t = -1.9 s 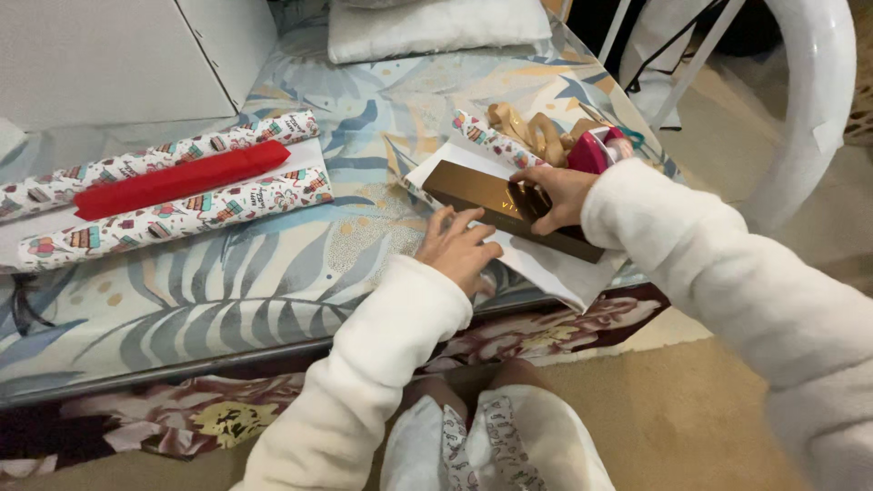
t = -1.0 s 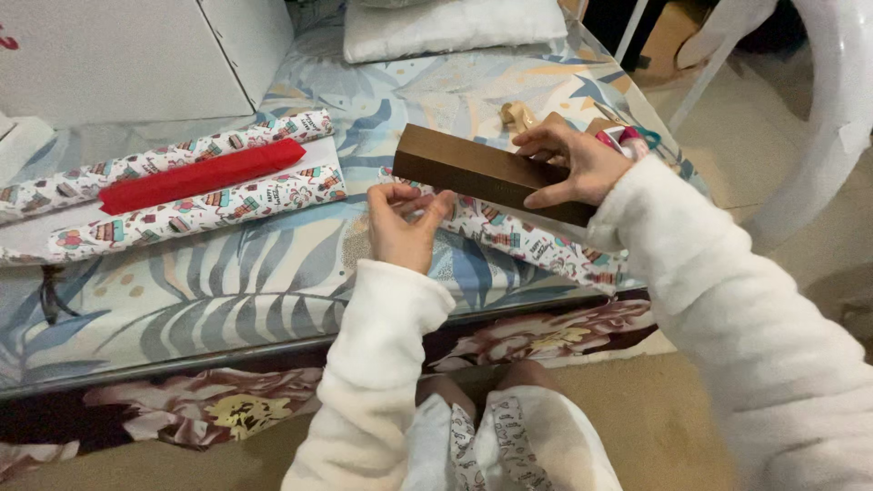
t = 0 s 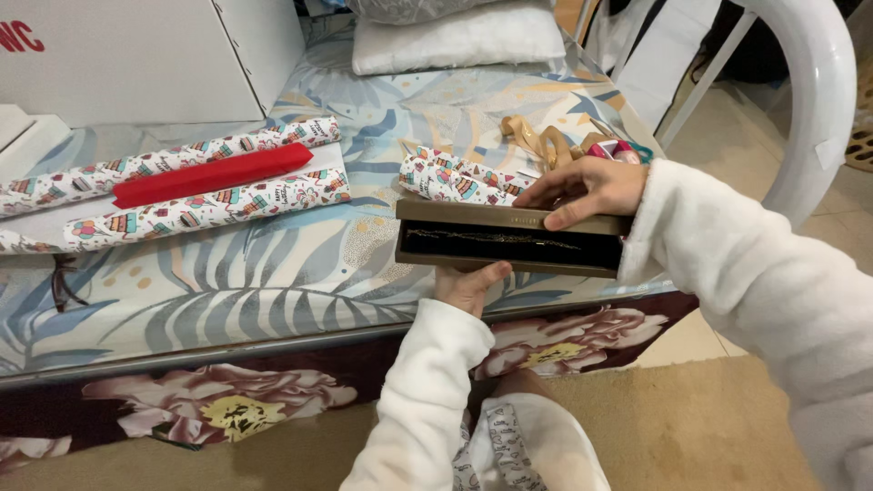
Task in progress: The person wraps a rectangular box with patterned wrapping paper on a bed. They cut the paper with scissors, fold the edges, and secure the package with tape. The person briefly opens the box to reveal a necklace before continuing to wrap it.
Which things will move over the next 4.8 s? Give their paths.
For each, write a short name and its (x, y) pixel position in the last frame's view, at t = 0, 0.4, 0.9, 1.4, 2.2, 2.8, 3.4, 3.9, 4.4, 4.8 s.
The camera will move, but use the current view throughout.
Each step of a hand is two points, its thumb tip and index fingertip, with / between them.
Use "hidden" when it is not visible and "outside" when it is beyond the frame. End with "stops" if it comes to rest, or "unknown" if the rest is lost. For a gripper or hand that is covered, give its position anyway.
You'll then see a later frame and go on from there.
long brown jewelry box: (507, 239) (508, 236) (495, 218) (498, 226) (514, 227) (504, 246) (531, 231) (605, 180) (592, 194) (568, 230)
patterned wrapping paper sheet: (471, 183) (471, 183) (471, 183) (471, 183) (471, 183) (471, 183) (471, 183) (520, 216) (515, 234) (518, 251)
gold chain necklace: (498, 240) (488, 243) (468, 231) (469, 241) (490, 253) hidden hidden hidden hidden hidden
left hand: (508, 266)/(479, 220) (505, 272)/(471, 220) (497, 271)/(464, 205) (503, 277)/(472, 212) (512, 283)/(481, 211) (489, 275)/(461, 233) (496, 249)/(476, 212) (465, 220)/(480, 183) (456, 237)/(475, 204) (458, 241)/(478, 208)
right hand: (551, 227)/(523, 206) (546, 212)/(525, 204) (580, 180)/(557, 164) (529, 276)/(526, 240) (589, 166)/(565, 162) (562, 261)/(530, 228) (601, 284)/(603, 235) (669, 227)/(675, 193) (662, 235)/(663, 207) (674, 258)/(646, 241)

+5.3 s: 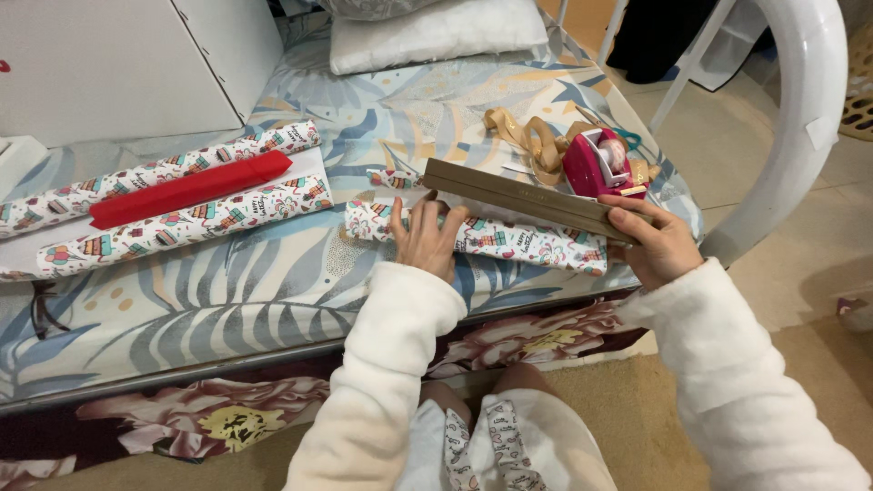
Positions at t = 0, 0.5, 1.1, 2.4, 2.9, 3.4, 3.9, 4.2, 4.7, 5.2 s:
long brown jewelry box: (529, 199) (513, 203) (453, 119) (447, 124) stops
patterned wrapping paper sheet: (484, 235) (472, 245) (408, 245) (445, 228) (423, 236) (437, 210) (437, 217) (432, 223) (440, 219) (428, 227)
teal-handled scissors: (612, 131) (612, 131) (612, 131) (612, 131) (612, 131) (601, 116) (616, 127) (636, 121) (686, 108) (549, 215)
left hand: (439, 253)/(463, 212) (431, 285)/(452, 252) (403, 302)/(408, 288) (420, 286)/(431, 205) (406, 309)/(407, 221) (432, 282)/(423, 202) (419, 285)/(423, 209) (422, 290)/(424, 212) (423, 284)/(427, 208) (425, 289)/(409, 227)
right hand: (619, 212)/(603, 201) (592, 213)/(583, 198) (484, 128)/(498, 104) (561, 181)/(554, 166) (506, 182)/(491, 160) (622, 110)/(609, 104) (612, 157)/(622, 137) (612, 178)/(628, 161) (680, 129)/(704, 93) (563, 235)/(562, 224)

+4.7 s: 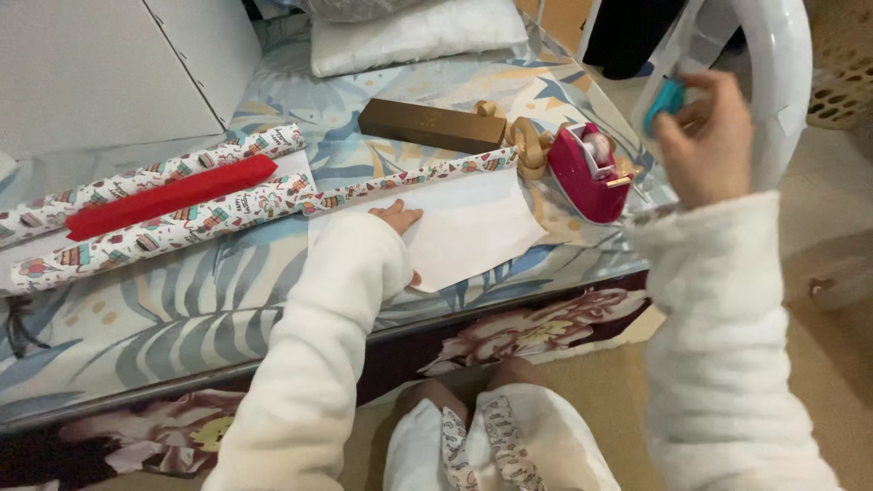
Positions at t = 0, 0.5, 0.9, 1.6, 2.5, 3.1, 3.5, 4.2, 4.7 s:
patterned wrapping paper sheet: (430, 221) (418, 230) (437, 234) (450, 244) (420, 268) (425, 296) (426, 300) (422, 295) (419, 295)
teal-handled scissors: (664, 104) (536, 213) (541, 202) stops
left hand: (415, 287)/(414, 210) (417, 292)/(397, 230) (423, 226)/(441, 192) (459, 184)/(480, 164) (390, 141)/(393, 135) (409, 187)/(423, 182) (417, 186)/(427, 188) (444, 194)/(453, 193) (404, 196)/(416, 189)
right hand: (658, 124)/(679, 89) (550, 232)/(549, 221) (455, 317)/(448, 263) (490, 276)/(490, 259) (519, 221)/(525, 197) (503, 228)/(510, 209) (507, 214)/(508, 204) (500, 213)/(490, 203) (511, 224)/(492, 206)

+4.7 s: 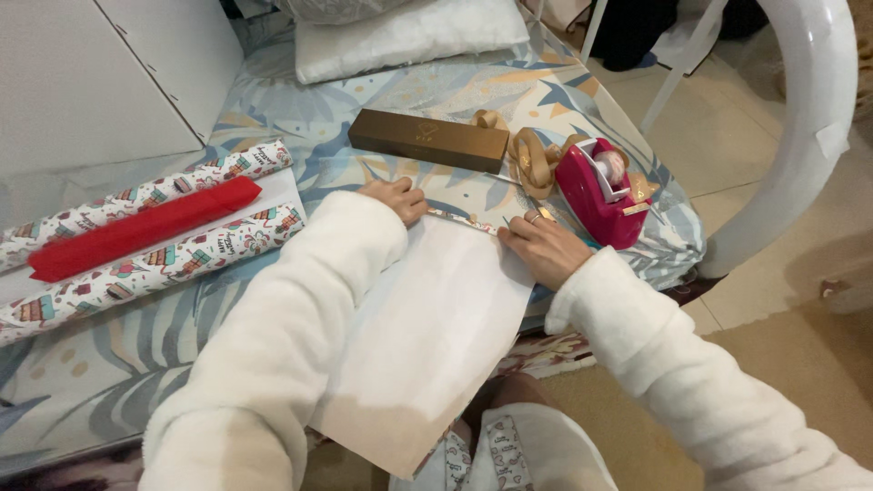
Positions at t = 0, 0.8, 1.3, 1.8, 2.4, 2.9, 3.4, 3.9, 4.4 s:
patterned wrapping paper sheet: (423, 327) (423, 326) (418, 327) (409, 315) (416, 299) (416, 299) (412, 282) (343, 282) (334, 282)
left hand: (404, 217)/(417, 208) (456, 218)/(474, 202) (444, 230)/(457, 214) (403, 214)/(413, 206) (449, 211)/(458, 202) (440, 194)/(442, 187) (425, 263)/(431, 219) (452, 202)/(453, 190) (447, 188)/(443, 176)
right hand: (523, 248)/(501, 228) (520, 254)/(503, 234) (530, 260)/(502, 236) (544, 271)/(511, 243) (467, 275)/(476, 223) (465, 276)/(482, 227) (437, 279)/(474, 231) (434, 293)/(466, 239) (443, 292)/(466, 241)

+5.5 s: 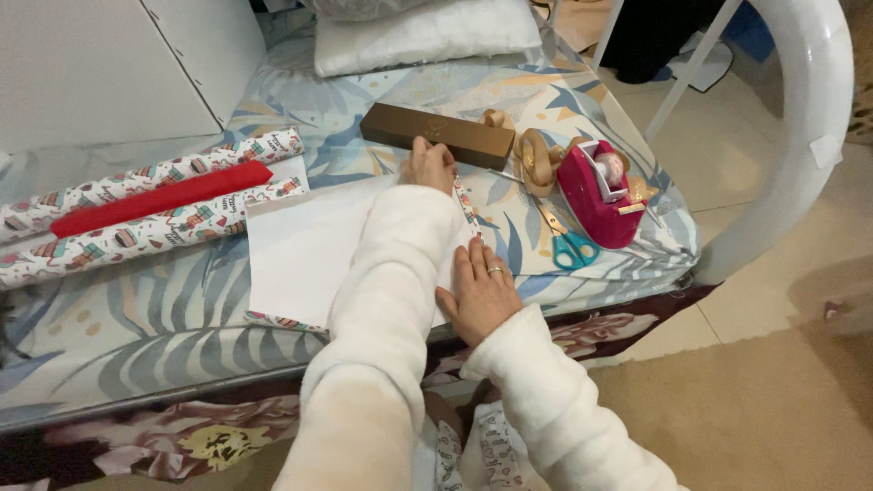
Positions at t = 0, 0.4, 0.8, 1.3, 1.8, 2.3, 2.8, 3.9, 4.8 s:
patterned wrapping paper sheet: (348, 254) (350, 250) (352, 251) (347, 243) (348, 219) (351, 222) (353, 226) (367, 234) (372, 240)
teal-handled scissors: (563, 239) (563, 239) (563, 239) (563, 239) (563, 239) (563, 239) (563, 239) (563, 239) (586, 284)
left hand: (449, 165)/(450, 164) (472, 216)/(464, 199) (466, 198)/(460, 172) (464, 187)/(459, 157) (465, 175)/(455, 141) (469, 179)/(458, 150) (472, 178)/(459, 144) (477, 193)/(466, 173) (491, 198)/(489, 185)
right hand: (440, 293)/(466, 246) (435, 285)/(462, 238) (450, 332)/(479, 278) (466, 231)/(467, 188) (463, 219)/(465, 180) (470, 274)/(474, 227) (481, 317)/(481, 263) (527, 284)/(520, 260) (586, 308)/(575, 269)

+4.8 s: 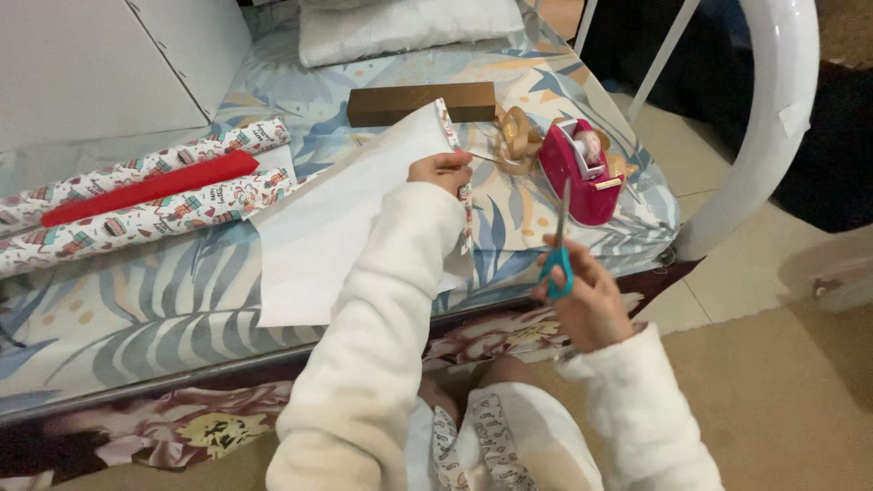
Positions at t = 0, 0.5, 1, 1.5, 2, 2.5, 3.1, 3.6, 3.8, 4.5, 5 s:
patterned wrapping paper sheet: (357, 221) (354, 213) (538, 69) (482, 195) (475, 183) (480, 185) (476, 182) (488, 187) (505, 172) (502, 171) (497, 189)
teal-handled scissors: (559, 252) (526, 268) (593, 180) (416, 317) (471, 231) (608, 205) (616, 185) (641, 204) (473, 236) (434, 228) (431, 234)
left hand: (471, 177)/(469, 165) (471, 161)/(464, 135) unknown
right hand: (559, 274)/(550, 240) (480, 284)/(519, 254) (550, 149)/(578, 153) (441, 305)/(420, 293) (453, 241)/(483, 204) (574, 200)/(629, 184) (579, 191)/(629, 172) (613, 211)/(655, 186) (478, 242)/(480, 199) (426, 249)/(443, 212) (427, 253)/(436, 211)

